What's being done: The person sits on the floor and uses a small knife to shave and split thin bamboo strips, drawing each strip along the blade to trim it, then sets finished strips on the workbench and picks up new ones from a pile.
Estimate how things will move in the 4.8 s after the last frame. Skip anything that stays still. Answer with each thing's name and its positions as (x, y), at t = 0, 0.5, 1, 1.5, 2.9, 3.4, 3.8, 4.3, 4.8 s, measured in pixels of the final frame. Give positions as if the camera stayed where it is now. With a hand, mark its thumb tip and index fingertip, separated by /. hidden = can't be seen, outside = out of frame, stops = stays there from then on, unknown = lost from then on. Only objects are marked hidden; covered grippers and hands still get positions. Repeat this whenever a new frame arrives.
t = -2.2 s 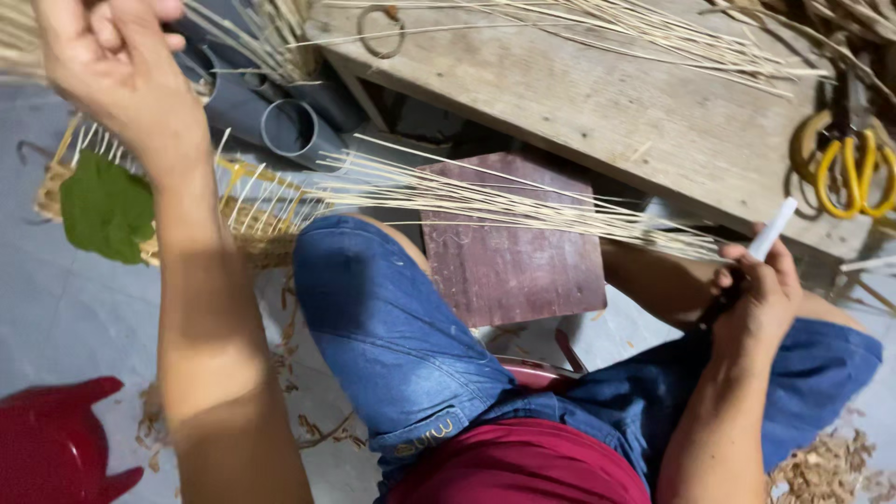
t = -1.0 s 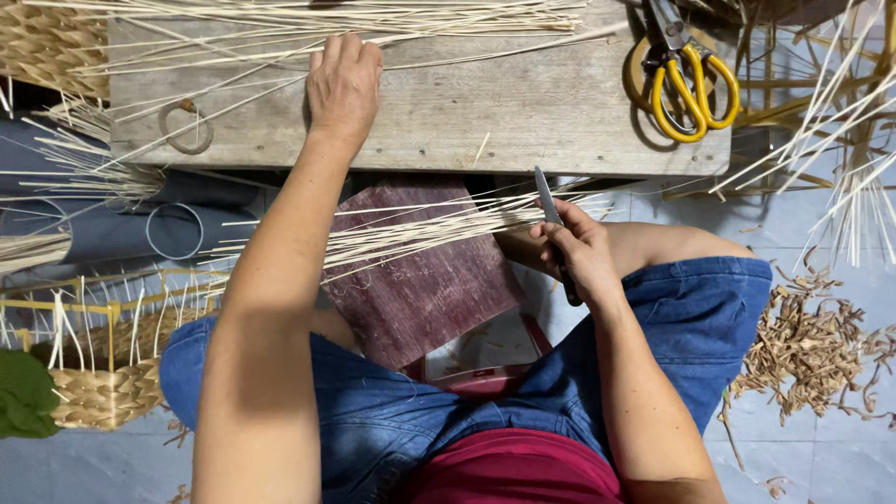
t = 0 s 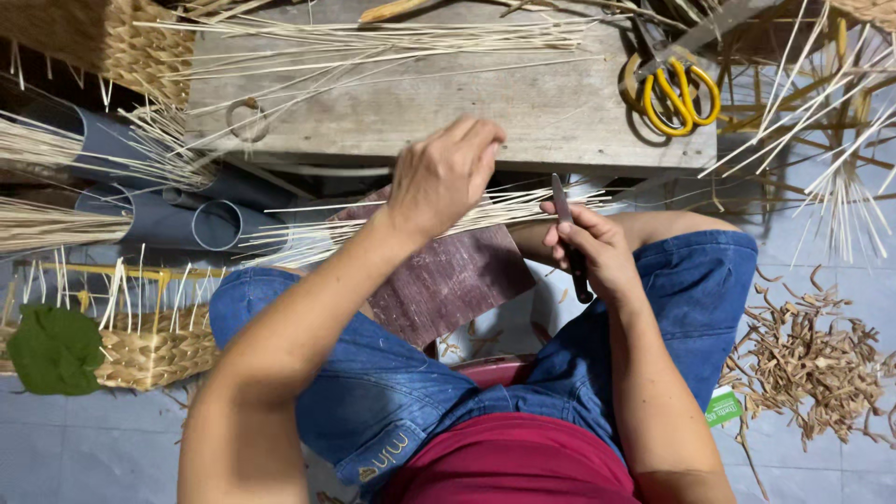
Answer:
small knife with black handle: (570, 238) (574, 258) (702, 233) (804, 266) (658, 261) (568, 125) stops
yellow-handled scissors: (673, 81) (673, 81) (673, 81) (673, 81) (673, 81) (673, 81) (676, 87) (663, 88) (669, 164)
thin bamboo strip: (511, 137) (621, 212) (687, 193) (797, 211) (254, 155) (189, 144) (445, 170) (487, 168) (497, 159)
left hand: (492, 145)/(492, 141) (515, 243)/(512, 239) (425, 146)/(419, 141) (315, 85)/(311, 86) (254, 139)/(272, 127) (175, 140)/(187, 125) (419, 193)/(428, 188) (441, 208)/(452, 207) (450, 203)/(460, 204)
right hand: (560, 225)/(545, 205) (569, 247)/(564, 214) (701, 220)/(712, 197) (815, 252)/(837, 233) (666, 237)/(672, 207) (550, 119)/(537, 110) (636, 104)/(631, 79) (682, 116)/(683, 78) (650, 190)/(669, 144)

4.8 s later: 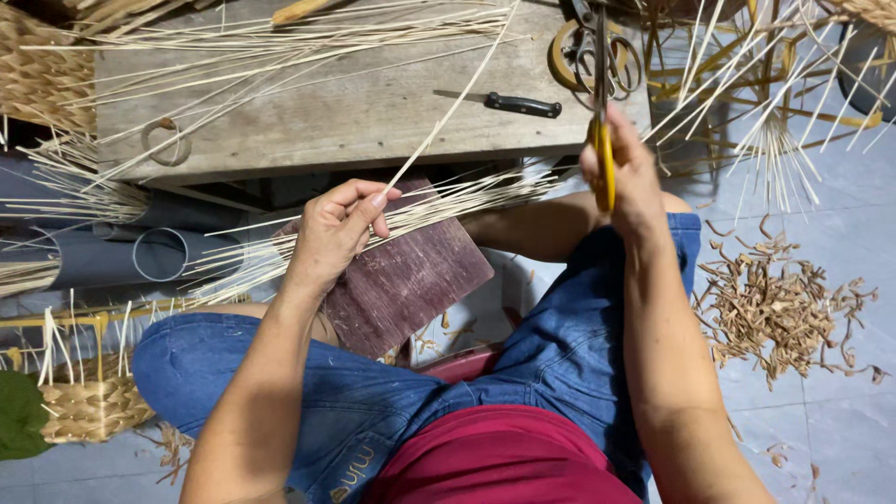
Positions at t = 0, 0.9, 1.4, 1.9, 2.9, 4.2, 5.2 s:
small knife with black handle: (501, 102) (501, 102) (501, 102) (498, 100) (480, 209) (476, 210) (611, 141)
yellow-handled scissors: (602, 126) (602, 170) (581, 51) (565, 87) stops
thin bamboo strip: (424, 144) (434, 163) (374, 136) (386, 170) (435, 225) (443, 229) (448, 198)
left hand: (383, 196)/(396, 195) (404, 207)/(416, 202) (372, 178)/(377, 170) (388, 181)/(396, 173) (438, 219)/(446, 221) (445, 225)/(450, 232) (428, 219)/(436, 227)
right hand: (587, 155)/(600, 105) (581, 175)/(588, 146) (593, 70)/(604, 22) (524, 105)/(512, 91) (479, 214)/(461, 169) (486, 216)/(471, 181) (606, 125)/(613, 92)

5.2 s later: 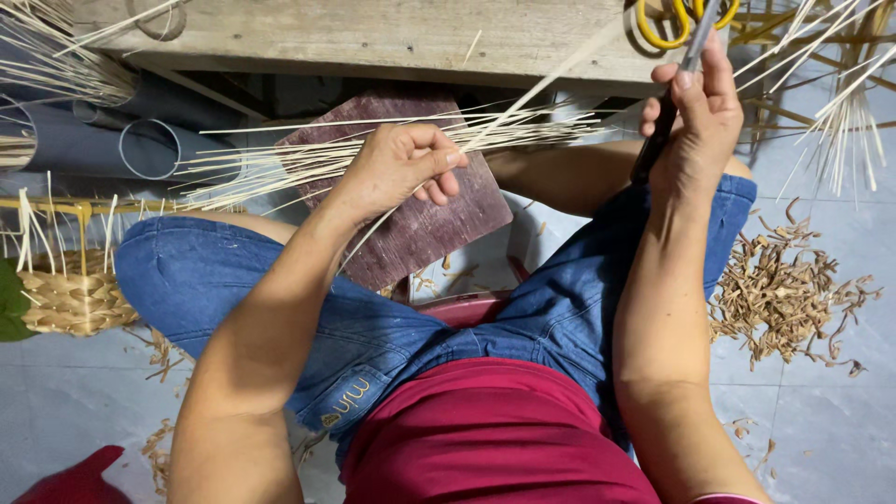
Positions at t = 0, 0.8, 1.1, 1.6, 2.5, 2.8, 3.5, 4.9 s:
small knife with black handle: (678, 92) (502, 153) (584, 112) (545, 133) (505, 159) (536, 140) (576, 123) (488, 171)
thin bamboo strip: (483, 133) (505, 136) (516, 127) (516, 119) (531, 107) (511, 122) stops
right hand: (677, 72)/(692, 33) (502, 163)/(492, 124) (582, 105)/(580, 76) (538, 134)/(535, 94) (506, 163)/(495, 129) (531, 141)/(527, 106) (576, 113)/(569, 72) (486, 168)/(474, 141)

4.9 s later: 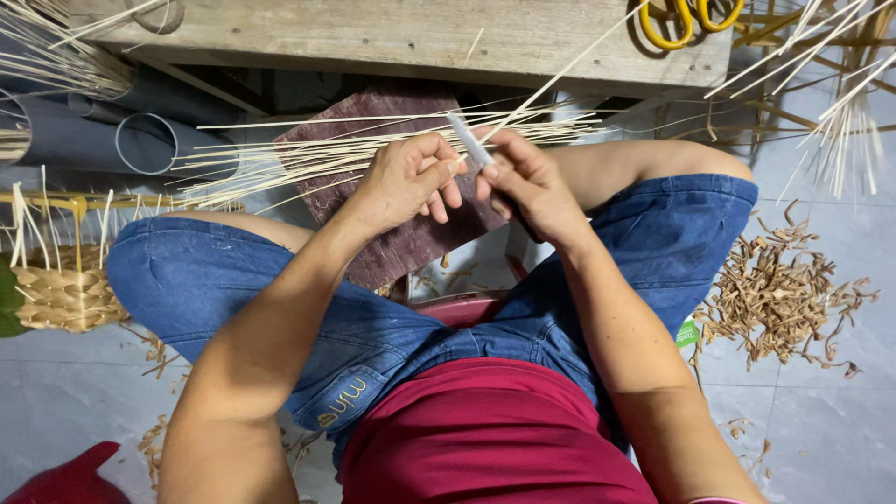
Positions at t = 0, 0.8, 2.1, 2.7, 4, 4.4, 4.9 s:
small knife with black handle: (490, 172) (567, 126) (574, 130) (553, 137) (684, 108) (575, 143) (610, 125)
thin bamboo strip: (511, 116) (521, 118) (530, 116) (498, 125) (579, 102) (469, 115) (182, 22)
left hand: (453, 164)/(459, 173) (439, 172)/(442, 182) (430, 180)/(428, 188) (416, 170)/(420, 175) (384, 157)/(394, 168) (385, 161)/(397, 173) (223, 42)/(230, 30)
right hand: (488, 169)/(476, 141) (569, 112)/(561, 93) (575, 117)/(574, 86) (555, 118)/(550, 94) (700, 85)/(706, 59) (577, 132)/(593, 82) (613, 109)/(610, 93)

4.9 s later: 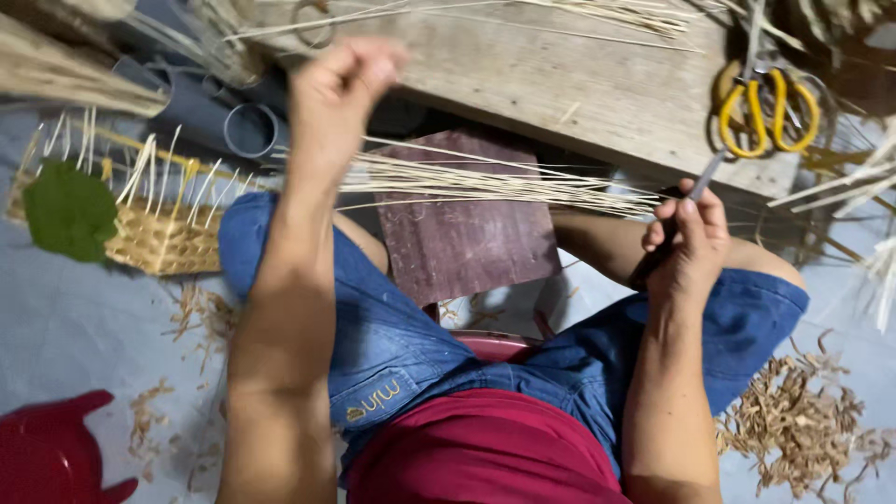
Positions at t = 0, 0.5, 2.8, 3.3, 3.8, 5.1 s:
small knife with black handle: (682, 214) (657, 212) (630, 229) (626, 228) (627, 230) (620, 231)
thin bamboo strip: (357, 49) (132, 77) hidden hidden hidden hidden
left hand: (381, 71)/(389, 63) (107, 61)/(91, 53) unknown
right hand: (688, 200)/(687, 186) (663, 195)/(662, 184) (636, 212)/(633, 202) (632, 211)/(629, 201) stops

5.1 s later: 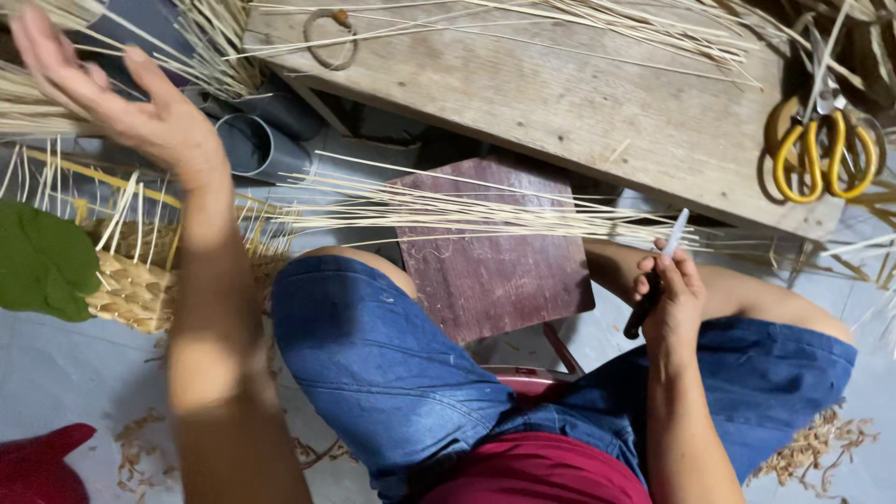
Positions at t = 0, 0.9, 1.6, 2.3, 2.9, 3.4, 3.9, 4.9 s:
small knife with black handle: (658, 273) (641, 271) (648, 273) (649, 284) (639, 321) (783, 337) (648, 317) (674, 324)
thin bamboo strip: hidden (531, 41) (644, 89) (595, 124) (629, 298) (692, 302) (632, 302) (651, 296)
left hand: (139, 44)/(60, 15) (520, 47)/(521, 31) (626, 84)/(650, 82) (607, 130)/(617, 121) (602, 313)/(607, 307) (575, 295)/(578, 295) (586, 305)/(588, 303) (592, 301)/(592, 295)
right hand: (665, 256)/(661, 244) (644, 259)/(638, 245) (653, 257)/(646, 244) (653, 269)/(646, 248) (646, 311)/(644, 280) (800, 328)/(807, 296) (652, 330)/(654, 288) (671, 329)/(672, 284)

